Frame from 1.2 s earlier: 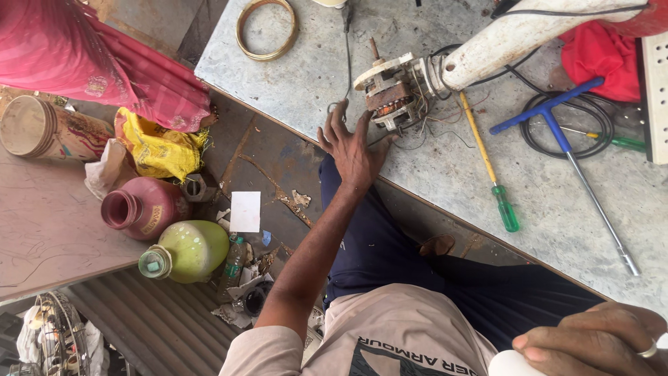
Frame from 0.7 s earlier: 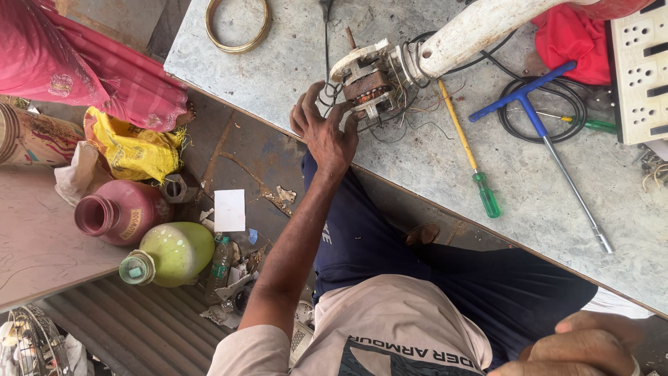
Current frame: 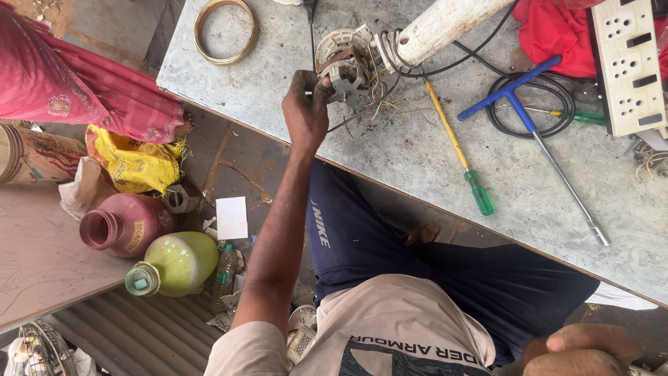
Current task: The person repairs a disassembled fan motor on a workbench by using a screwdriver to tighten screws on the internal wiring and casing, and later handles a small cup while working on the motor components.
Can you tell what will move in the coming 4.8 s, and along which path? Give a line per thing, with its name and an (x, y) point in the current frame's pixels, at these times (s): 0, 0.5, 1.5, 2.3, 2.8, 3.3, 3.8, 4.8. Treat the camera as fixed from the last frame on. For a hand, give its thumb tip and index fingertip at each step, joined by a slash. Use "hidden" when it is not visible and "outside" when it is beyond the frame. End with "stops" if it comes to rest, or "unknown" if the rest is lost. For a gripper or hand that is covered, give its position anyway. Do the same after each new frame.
exposed table fan motor: (347, 71) (346, 71) (349, 76) (324, 65) (334, 79) (334, 80) (334, 78) (358, 64)
left hand: (327, 76)/(320, 83) (319, 85)/(319, 66) (353, 101)/(325, 55) (344, 78)/(310, 74) (347, 93)/(321, 59) (341, 81)/(324, 61) (331, 83)/(323, 48) (359, 67)/(320, 50)
right hand: (535, 359)/(515, 350) (546, 353)/(527, 348) (547, 367)/(526, 363) (503, 356)/(500, 329) (492, 352)/(481, 316) (470, 362)/(459, 315) (457, 362)/(477, 314) unknown

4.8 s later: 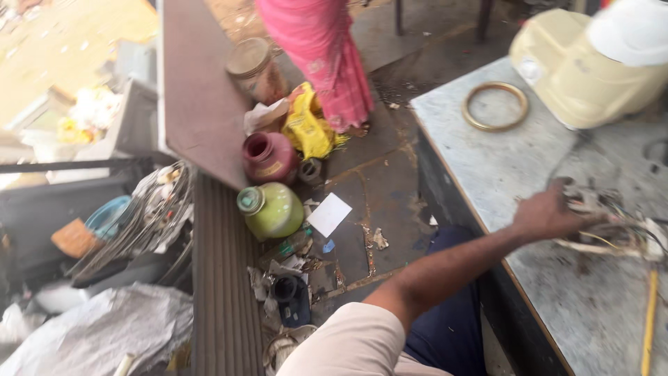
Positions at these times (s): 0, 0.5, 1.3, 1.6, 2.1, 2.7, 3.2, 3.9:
left hand: (609, 220)/(566, 178) (622, 218)/(576, 170) (612, 229)/(583, 189) (616, 233)/(584, 182) (613, 213)/(575, 189) (609, 200)/(576, 187) (604, 206)/(578, 191) (606, 207)/(570, 190)

